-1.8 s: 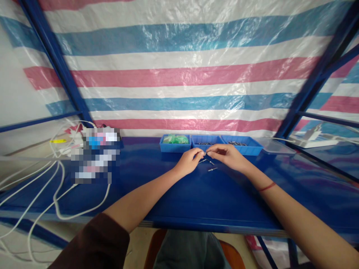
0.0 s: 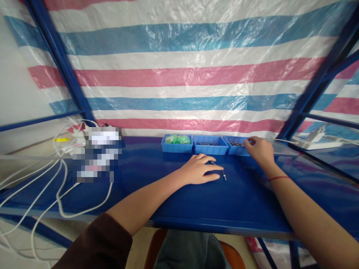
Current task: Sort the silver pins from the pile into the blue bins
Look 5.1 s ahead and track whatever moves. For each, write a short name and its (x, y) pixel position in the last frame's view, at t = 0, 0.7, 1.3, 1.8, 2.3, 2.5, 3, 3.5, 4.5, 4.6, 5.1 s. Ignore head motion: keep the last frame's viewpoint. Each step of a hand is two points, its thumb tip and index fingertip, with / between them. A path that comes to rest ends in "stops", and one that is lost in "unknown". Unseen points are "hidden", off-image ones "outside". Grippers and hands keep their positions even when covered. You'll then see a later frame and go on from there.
silver pin: (224, 176) (223, 177) (215, 163) (208, 153) (209, 152) (208, 152) (232, 139) hidden hidden hidden hidden
left hand: (217, 176)/(222, 168) (223, 180)/(228, 178) (212, 169)/(221, 171) (206, 155)/(209, 151) (209, 157)/(210, 153) (209, 157)/(209, 154) (210, 164)/(209, 157) (207, 164)/(209, 166) (204, 154)/(208, 150) (205, 154)/(208, 150) (206, 154)/(207, 153)
right hand: (246, 141)/(246, 141) (226, 145)/(224, 146) (220, 155)/(216, 157) (210, 155)/(208, 156) (210, 155)/(211, 155) (211, 154)/(211, 155) (232, 140)/(230, 141) (241, 141)/(240, 140) (209, 154)/(208, 156) (209, 154)/(208, 155) (212, 154)/(212, 155)

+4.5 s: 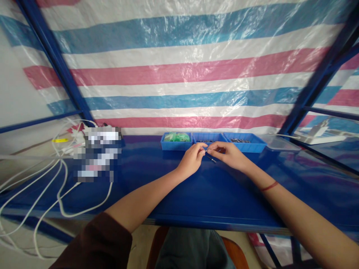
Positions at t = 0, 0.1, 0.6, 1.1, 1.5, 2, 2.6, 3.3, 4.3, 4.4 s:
silver pin: (206, 149) (206, 149) (209, 150) (208, 149) (207, 146) (241, 136) hidden hidden hidden hidden
silver pin: hidden hidden hidden hidden hidden (195, 158) (198, 159) (206, 151) stops
left hand: (203, 152)/(207, 147) (204, 152)/(207, 147) (205, 151)/(207, 150) (206, 149)/(207, 148) (205, 149)/(206, 148) (192, 155)/(197, 155) (195, 160)/(198, 161) (205, 151)/(204, 153) (205, 148)/(203, 147) (205, 148)/(203, 147)
right hand: (208, 151)/(208, 153) (209, 151)/(208, 152) (211, 151)/(212, 152) (208, 151)/(209, 153) (209, 148)/(208, 150) (241, 136)/(240, 138) (238, 140)/(239, 139) (207, 152)/(205, 152) stops

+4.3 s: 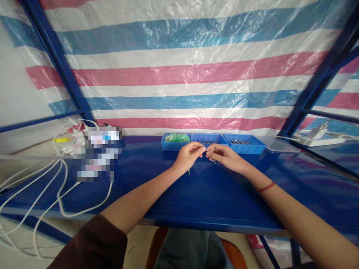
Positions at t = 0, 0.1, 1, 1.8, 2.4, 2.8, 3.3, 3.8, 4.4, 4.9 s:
silver pin: (213, 161) (213, 161) (213, 161) (213, 161) (213, 161) (213, 161) (213, 161) (213, 161) (209, 161) (207, 153)
silver pin: (188, 172) (188, 172) (187, 173) (205, 154) (206, 156) (206, 153) (236, 133) hidden hidden hidden
left hand: (205, 149)/(204, 149) (205, 149)/(203, 148) (192, 172)/(182, 173) (206, 160)/(205, 162) (207, 161)/(205, 163) (204, 157)/(204, 157) (208, 162)/(210, 161) (208, 163)/(212, 164) (206, 161)/(208, 164) (204, 156)/(206, 152)
right hand: (207, 154)/(207, 154) (208, 152)/(207, 153) (239, 139)/(241, 135) (206, 155)/(203, 155) (205, 157)/(205, 157) (208, 153)/(208, 155) (236, 137)/(234, 139) (238, 138)/(236, 138) (211, 162)/(208, 163) (210, 155)/(208, 156)

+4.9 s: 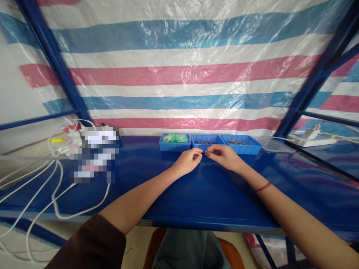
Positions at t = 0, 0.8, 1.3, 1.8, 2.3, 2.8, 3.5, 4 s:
blue plastic bin: (174, 143) (174, 143) (174, 143) (174, 143) (174, 143) (174, 143) (174, 151) (176, 156)
bunch of small green plastic bags: (175, 139) (175, 139) (175, 139) (175, 139) (175, 139) (175, 139) (177, 145) (179, 152)
silver pin: (204, 153) (203, 151) (204, 150) (237, 142) hidden hidden hidden hidden
left hand: (201, 157)/(204, 153) (205, 156)/(205, 155) (204, 154)/(203, 149) (206, 166)/(207, 165) (209, 161)/(210, 150) (210, 163)/(211, 155) (176, 158)/(175, 154) (182, 167)/(182, 147)
right hand: (208, 155)/(206, 156) (205, 150)/(203, 150) (208, 150)/(206, 153) (240, 139)/(240, 140) (202, 166)/(200, 169) (201, 169)/(196, 169) (197, 167)/(196, 159) (186, 169)/(190, 145)

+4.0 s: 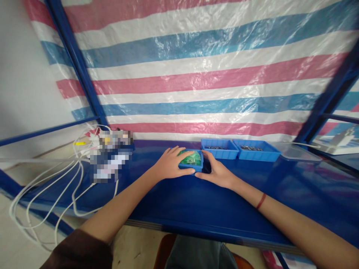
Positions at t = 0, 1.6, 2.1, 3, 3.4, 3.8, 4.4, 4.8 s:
blue plastic bin: (187, 161) (227, 165) (240, 142) (181, 146) stops
blue plastic bin: (219, 149) (219, 149) (219, 149) (219, 149) (219, 147) (209, 146) (231, 149) (242, 155)
bunch of small green plastic bags: (190, 158) (211, 170) (215, 173) stops
bunch of short silver pins: (217, 147) (217, 147) (217, 147) (217, 147) (217, 146) (209, 146) (231, 147) (232, 159)
left hand: (193, 173)/(193, 152) (220, 178)/(219, 162) (226, 184)/(223, 155) (172, 151)/(179, 148) (190, 155)/(192, 144) (205, 157)/(198, 142) (214, 177)/(206, 146) (212, 183)/(212, 166)
right hand: (197, 175)/(200, 151) (218, 158)/(216, 141) (232, 143)/(235, 117) (225, 161)/(221, 156) (227, 152)/(224, 150) (225, 155)/(221, 150) (240, 147)/(243, 134) (244, 149)/(245, 136)

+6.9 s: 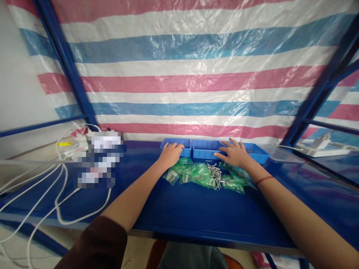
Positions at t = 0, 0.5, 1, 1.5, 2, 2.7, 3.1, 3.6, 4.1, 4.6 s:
blue plastic bin: (250, 152) (247, 153) (245, 154) (241, 156) (218, 150) (257, 130) (239, 150) (243, 150) stops
silver pin: hidden hidden hidden hidden hidden (254, 213) (254, 213) (268, 224) hidden hidden
left hand: (181, 150)/(184, 148) (218, 186)/(219, 168) (219, 193)/(221, 172) (222, 195)/(222, 160) (222, 186)/(223, 170) (215, 184)/(216, 165) (215, 193)/(220, 178) (257, 224)/(264, 225) (207, 160)/(211, 157) (198, 166)/(200, 156)

